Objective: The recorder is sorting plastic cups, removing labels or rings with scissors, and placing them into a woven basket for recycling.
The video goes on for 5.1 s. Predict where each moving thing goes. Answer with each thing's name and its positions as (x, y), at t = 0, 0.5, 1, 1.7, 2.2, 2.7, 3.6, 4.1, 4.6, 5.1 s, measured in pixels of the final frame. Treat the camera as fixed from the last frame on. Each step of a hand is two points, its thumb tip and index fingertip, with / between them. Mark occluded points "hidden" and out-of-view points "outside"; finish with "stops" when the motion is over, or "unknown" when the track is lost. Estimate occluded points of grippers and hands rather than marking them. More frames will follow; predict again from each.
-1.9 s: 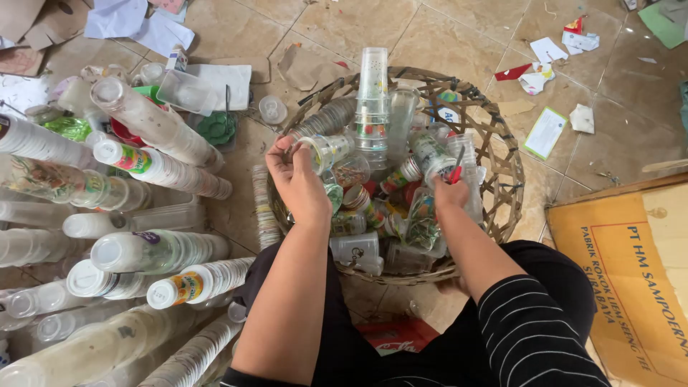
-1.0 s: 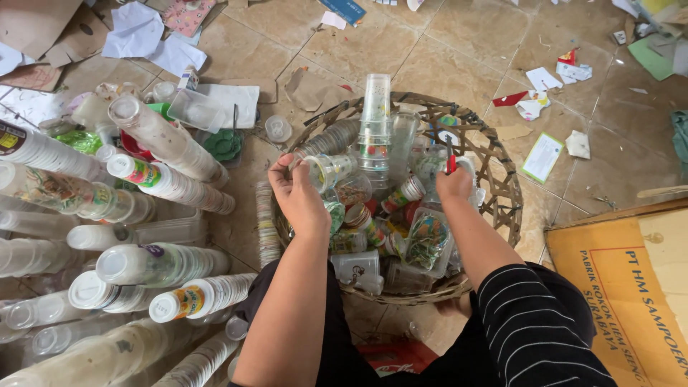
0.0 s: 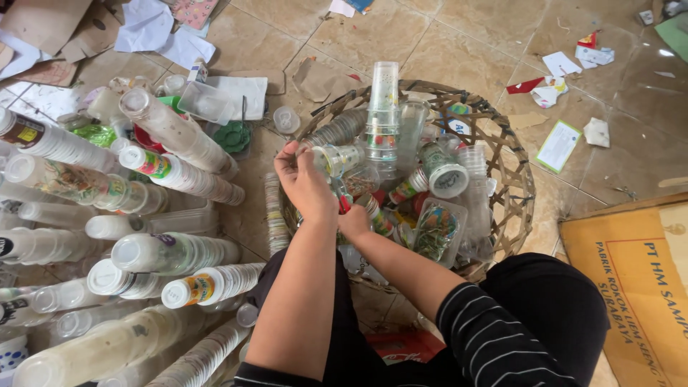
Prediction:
red-handled cutter: (344, 203) (381, 184) (429, 193) (426, 187) (430, 186) (420, 193) (422, 193) (412, 197) (412, 194) (439, 174)
clear cup stack with yellowish print: (337, 159) (344, 163) (347, 185) stops
green-print cup stack with torn lid: hidden (356, 205) (398, 203) (400, 188) (402, 188) (398, 190) (397, 198) (395, 202) (397, 207) (407, 191)
left hand: (311, 150)/(298, 146) (358, 164)/(348, 144) (418, 229)/(405, 172) (410, 217)/(398, 167) (408, 211)/(390, 168) (402, 213)/(390, 172) (407, 208)/(386, 180) (406, 220)/(381, 188) (406, 230)/(386, 190) (399, 225)/(373, 175)
right hand: (336, 214)/(341, 219) (367, 198)/(373, 203) (402, 203)/(409, 200) (404, 200)/(408, 191) (405, 205)/(409, 194) (399, 203)/(405, 197) (402, 200)/(404, 196) (401, 208)/(398, 204) (400, 202)/(399, 199) (423, 181)/(424, 178)

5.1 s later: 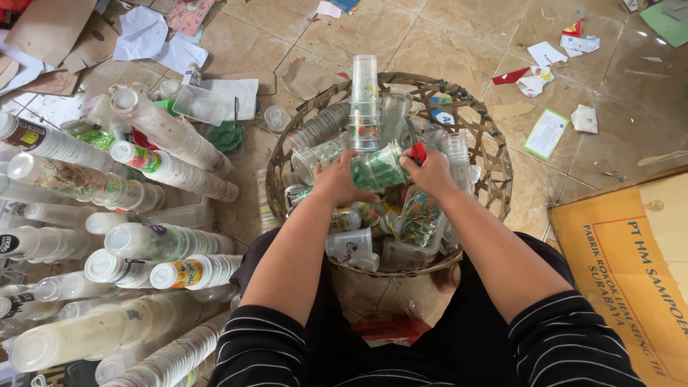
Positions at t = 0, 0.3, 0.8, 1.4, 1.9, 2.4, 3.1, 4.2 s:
red-handled cutter: (417, 154) (416, 155) (467, 134) (471, 134) (419, 154) (426, 151) (430, 152) (458, 164)
green-print cup stack with torn lid: (382, 168) (384, 166) (416, 148) (430, 128) (438, 114) stops
green-print cup stack with ragged rim: hidden hidden (366, 167) (359, 150) (354, 144) (369, 151) (375, 161) (331, 133)
green-print cup with white sticker: hidden hidden hidden hidden (371, 166) (392, 155) (397, 164) (440, 136)
left hand: (378, 201)/(353, 157) (383, 193)/(366, 155) (373, 191)/(352, 157) (368, 173)/(341, 146) (363, 143)/(343, 139) (356, 138)/(340, 126) (362, 139)/(352, 133) (338, 145)/(301, 141)
right hand: (403, 161)/(404, 159) (397, 161)/(402, 159) (446, 138)/(455, 147) (448, 134)/(456, 136) (396, 155)/(404, 161) (410, 153)/(419, 148) (413, 140)/(415, 157) (473, 131)/(468, 148)

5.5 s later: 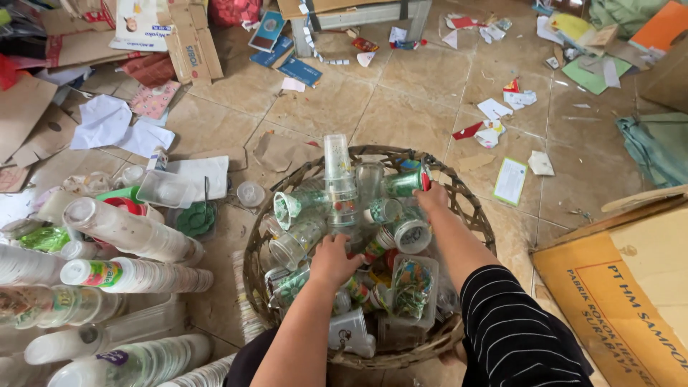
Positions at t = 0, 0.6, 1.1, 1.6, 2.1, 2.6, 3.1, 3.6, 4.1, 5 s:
red-handled cutter: (425, 181) (410, 207) (440, 233) (431, 228) (427, 228) (425, 232) (428, 226) (428, 228) (428, 226) (433, 218)
green-print cup stack with torn lid: (405, 184) (379, 214) (375, 242) (390, 239) (387, 241) (386, 245) stops
left hand: (360, 256)/(345, 240) (379, 249)/(340, 205) (381, 248)/(346, 206) (378, 244)/(348, 216) (361, 228)/(342, 217) (355, 232)/(343, 209) (351, 233)/(342, 216) (350, 233)/(341, 215) stops
right hand: (415, 194)/(423, 190) (400, 219)/(404, 198) (423, 221)/(423, 229) (416, 207)/(419, 227) (409, 209)/(411, 225) (404, 211)/(405, 229) (407, 210)/(409, 227) (405, 210)/(409, 225) (403, 213)/(408, 228) (413, 210)/(417, 220)

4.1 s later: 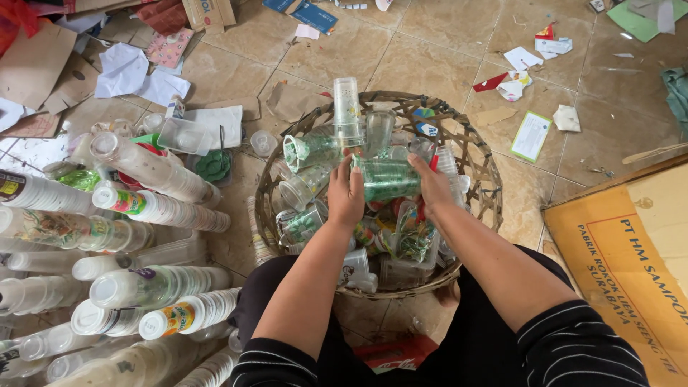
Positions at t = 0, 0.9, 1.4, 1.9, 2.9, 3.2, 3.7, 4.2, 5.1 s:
red-handled cutter: (432, 169) (438, 162) (428, 162) (432, 159) (451, 174) (430, 159) (392, 218) (386, 230) (386, 230)
green-print cup stack with torn lid: (387, 178) (387, 179) (383, 178) (378, 181) (349, 172) (362, 173) (343, 153) (348, 156) (350, 156)
clear greenish cup: hidden hidden hidden (403, 176) (431, 139) (412, 135) stops
left hand: (354, 168)/(349, 155) (352, 168)/(348, 161) (357, 171)/(346, 163) (350, 167)/(342, 168) (354, 169)/(319, 148) (373, 188)/(348, 149) (358, 172)/(325, 138) (363, 171)/(330, 139) (364, 171)/(332, 140)
right hand: (408, 155)/(413, 171) (418, 153)/(422, 164) (410, 155)/(413, 162) (409, 153)/(416, 163) (464, 130)/(455, 154) (408, 154)/(410, 162) (388, 228)/(389, 225) (393, 239)/(392, 235) (393, 240)/(392, 234)

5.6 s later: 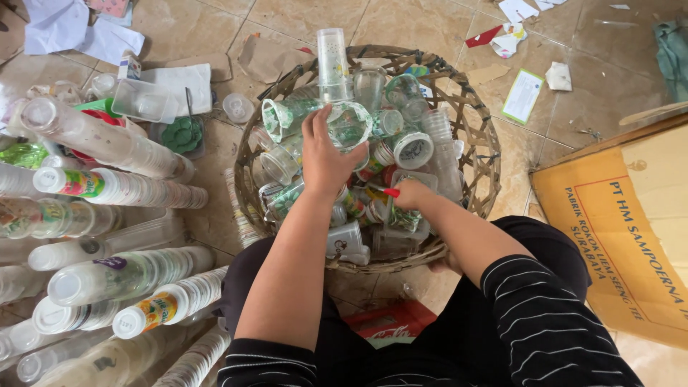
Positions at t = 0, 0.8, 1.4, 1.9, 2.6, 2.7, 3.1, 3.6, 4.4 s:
red-handled cutter: (390, 192) (415, 185) (410, 183) (435, 135) (450, 144) (446, 146) (446, 182) (429, 211) (426, 212)
green-print cup stack with torn lid: (348, 126) (348, 127) (347, 127) (380, 140) (403, 162) (399, 164) (379, 156) (372, 146) (374, 148)
left hand: (366, 145)/(328, 106) (365, 144)/(327, 106) (364, 144)/(327, 106) (388, 166)/(363, 112) (416, 207)/(380, 124) (421, 211)/(390, 130) (405, 180)/(368, 127) (368, 157)/(395, 122) (371, 149)/(402, 129)
right hand: (398, 204)/(398, 205) (418, 203)/(422, 202) (409, 199)/(414, 199) (419, 137)/(415, 142) (425, 155)/(427, 146) (423, 158)/(424, 147) (438, 156)/(423, 151) (415, 202)/(405, 186) (410, 201)/(397, 179)

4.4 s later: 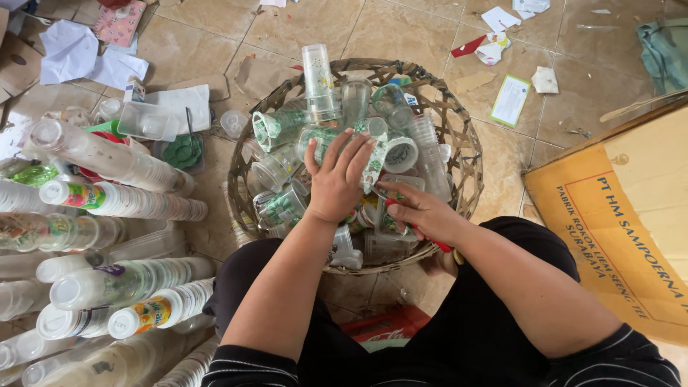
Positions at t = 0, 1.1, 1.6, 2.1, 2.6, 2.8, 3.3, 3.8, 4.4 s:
red-handled cutter: (409, 217) (398, 200) (400, 208) (397, 202) (398, 202) (397, 199) (399, 199) (406, 206) (406, 212)
green-print cup stack with torn lid: (349, 156) (355, 165) (349, 162) (353, 165) (354, 164) (355, 165) (353, 164) (356, 174) (363, 180)
left hand: (348, 157)/(375, 137) (347, 171)/(367, 134) (350, 165)/(376, 136) (352, 168)/(378, 140) (353, 168)/(379, 142) (353, 171)/(379, 141) (351, 169)/(378, 140) (359, 187)/(376, 143) (365, 200)/(362, 152)
right hand: (391, 207)/(379, 186) (395, 205)/(385, 184) (396, 209)/(383, 190) (392, 208)/(383, 188) (394, 207)/(385, 188) (394, 206)/(384, 186) (394, 206)/(385, 186) (402, 216)/(392, 193) (398, 218)/(390, 197)

